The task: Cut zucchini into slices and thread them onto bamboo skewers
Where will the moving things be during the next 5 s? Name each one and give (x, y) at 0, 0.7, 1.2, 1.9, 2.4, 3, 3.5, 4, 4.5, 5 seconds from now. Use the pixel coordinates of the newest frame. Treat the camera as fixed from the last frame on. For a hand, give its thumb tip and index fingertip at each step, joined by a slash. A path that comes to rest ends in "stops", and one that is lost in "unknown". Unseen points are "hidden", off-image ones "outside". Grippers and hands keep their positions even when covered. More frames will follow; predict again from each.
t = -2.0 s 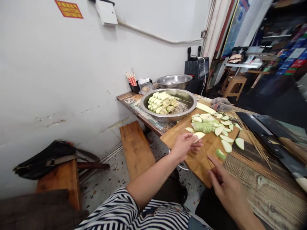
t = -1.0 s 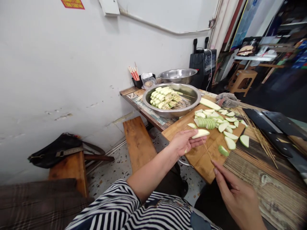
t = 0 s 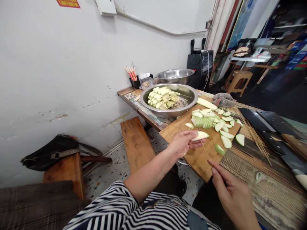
bamboo skewer: (208, 158) (209, 160) (209, 159) (205, 156) (204, 153) (204, 164) (216, 162) (259, 181) (251, 180) (215, 174)
half-moon zucchini slice: (201, 135) (200, 135) (200, 136) (201, 134) (201, 133) (193, 134) (214, 147) (256, 166) (249, 167) (211, 162)
half-moon zucchini slice: (226, 142) (226, 142) (226, 142) (226, 142) (226, 142) (226, 142) (226, 142) (225, 141) (224, 140) (196, 130)
left hand: (198, 133)/(201, 133) (197, 132)/(200, 132) (198, 132)/(199, 132) (199, 131)/(201, 130) (200, 130)/(200, 130) (191, 130)/(192, 129) (212, 141)/(212, 142) (230, 148)/(241, 147) (225, 142)/(228, 138) (194, 128)/(197, 127)
right hand: (213, 172)/(209, 163) (210, 163)/(204, 165) (208, 160)/(203, 162) (207, 156)/(200, 158) (204, 155)/(200, 153) (205, 168)/(199, 169) (216, 163)/(207, 162) (260, 186)/(248, 180) (252, 188)/(240, 180) (219, 183)/(210, 178)

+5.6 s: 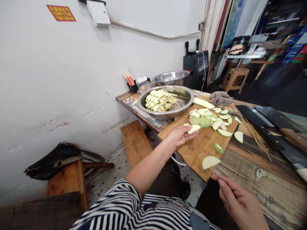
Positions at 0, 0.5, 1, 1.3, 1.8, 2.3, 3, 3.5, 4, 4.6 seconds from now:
bamboo skewer: (216, 174) (216, 172) (215, 168) (213, 170) (217, 174) (215, 173) (211, 171) (211, 170) (212, 168) (267, 180)
half-moon zucchini slice: (211, 162) (212, 161) (213, 160) (211, 163) (215, 167) (214, 165) (209, 164) (209, 163) (210, 160) (267, 172)
half-moon zucchini slice: (194, 129) (199, 132) (199, 132) (200, 132) (200, 133) (201, 134) (199, 135) (198, 135) (203, 141) (263, 161)
left hand: (191, 127)/(193, 126) (196, 130)/(198, 130) (197, 129)/(199, 129) (198, 131)/(200, 131) (196, 131)/(199, 131) (198, 132)/(200, 132) (196, 130)/(198, 131) (196, 131)/(199, 132) (203, 137)/(205, 139) (221, 135)/(227, 132)
right hand: (219, 182)/(211, 176) (219, 176)/(209, 174) (212, 170)/(210, 167) (213, 173)/(210, 169) (214, 176)/(206, 174) (215, 172)/(206, 173) (209, 172)/(204, 172) (209, 170)/(204, 171) (210, 166)/(205, 167) (262, 178)/(252, 176)

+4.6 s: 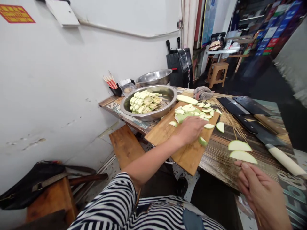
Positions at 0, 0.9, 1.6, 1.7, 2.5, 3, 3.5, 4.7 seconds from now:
bamboo skewer: (244, 164) (215, 164) (199, 164) (199, 163) (200, 164) (199, 162) (198, 164) (193, 159)
half-moon zucchini slice: (243, 157) (214, 158) (197, 158) (197, 158) (198, 159) (197, 157) (196, 158) (191, 153)
half-moon zucchini slice: (239, 146) (209, 148) (191, 150) (191, 149) (192, 150) (192, 148) (191, 149) (187, 145)
half-moon zucchini slice: (209, 126) (189, 125) (177, 128) (177, 127) (179, 128) (180, 125) stops
left hand: (203, 128)/(209, 125) (186, 122)/(191, 121) (175, 124)/(178, 124) (176, 124)/(178, 124) (178, 124)/(179, 124) (178, 123)/(178, 123) stops
right hand: (239, 162)/(232, 162) (214, 166)/(208, 167) (196, 167)/(193, 168) (197, 167)/(194, 168) (198, 168)/(194, 168) (195, 165)/(192, 165) (195, 166)/(191, 166) (192, 159)/(189, 163)

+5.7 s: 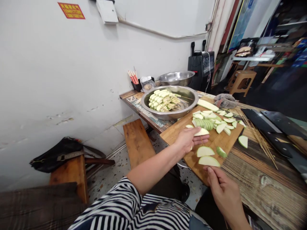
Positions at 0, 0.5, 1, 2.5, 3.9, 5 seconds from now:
bamboo skewer: (210, 167) (212, 164) (233, 170) (270, 191) (218, 174) (212, 168)
half-moon zucchini slice: (209, 161) (210, 158) (232, 163) (268, 183) (216, 167) (211, 162)
half-moon zucchini slice: (205, 151) (207, 149) (229, 153) (265, 170) (211, 157) (208, 153)
half-moon zucchini slice: (202, 132) (204, 135) (227, 143) (263, 159) (207, 147) (205, 144)
left hand: (201, 127)/(201, 129) (202, 131)/(205, 133) (199, 129)/(199, 128) (226, 130)/(228, 132) (197, 127)/(200, 128) (199, 125)/(202, 127)
right hand: (206, 169)/(204, 171) (209, 165)/(205, 166) (231, 171)/(223, 169) (267, 191)/(255, 187) (217, 175)/(211, 176) (212, 171)/(204, 171)

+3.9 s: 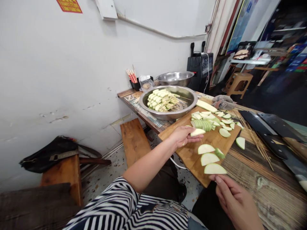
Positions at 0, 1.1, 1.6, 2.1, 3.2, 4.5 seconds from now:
bamboo skewer: (216, 176) (211, 170) (211, 170) (209, 169) (191, 100) hidden
half-moon zucchini slice: (215, 169) (210, 164) (210, 165) (208, 164) (186, 96) hidden
half-moon zucchini slice: (210, 159) (206, 155) (206, 155) (205, 154) (181, 93) hidden
half-moon zucchini slice: (206, 149) (204, 145) (204, 145) (204, 145) (176, 89) hidden
half-moon zucchini slice: (198, 132) (201, 131) (202, 133) (202, 135) (172, 86) hidden
left hand: (196, 128)/(199, 129) (198, 126)/(201, 128) (200, 129)/(201, 131) (201, 132)/(203, 133) (152, 134)/(158, 137) (155, 140)/(161, 139)
right hand: (215, 178)/(209, 178) (210, 173)/(202, 173) (210, 172)/(202, 173) (209, 169)/(201, 171) (193, 105)/(194, 106) (248, 133)/(251, 135)

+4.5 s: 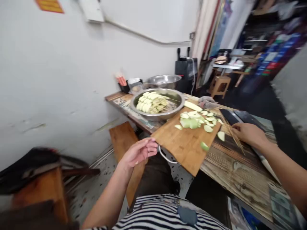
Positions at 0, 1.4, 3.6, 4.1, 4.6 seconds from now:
bamboo skewer: hidden (251, 127) hidden hidden (127, 173)
left hand: (151, 140)/(156, 139) (203, 136)/(203, 138) unknown
right hand: (229, 129)/(232, 131) (249, 139)/(248, 140) unknown

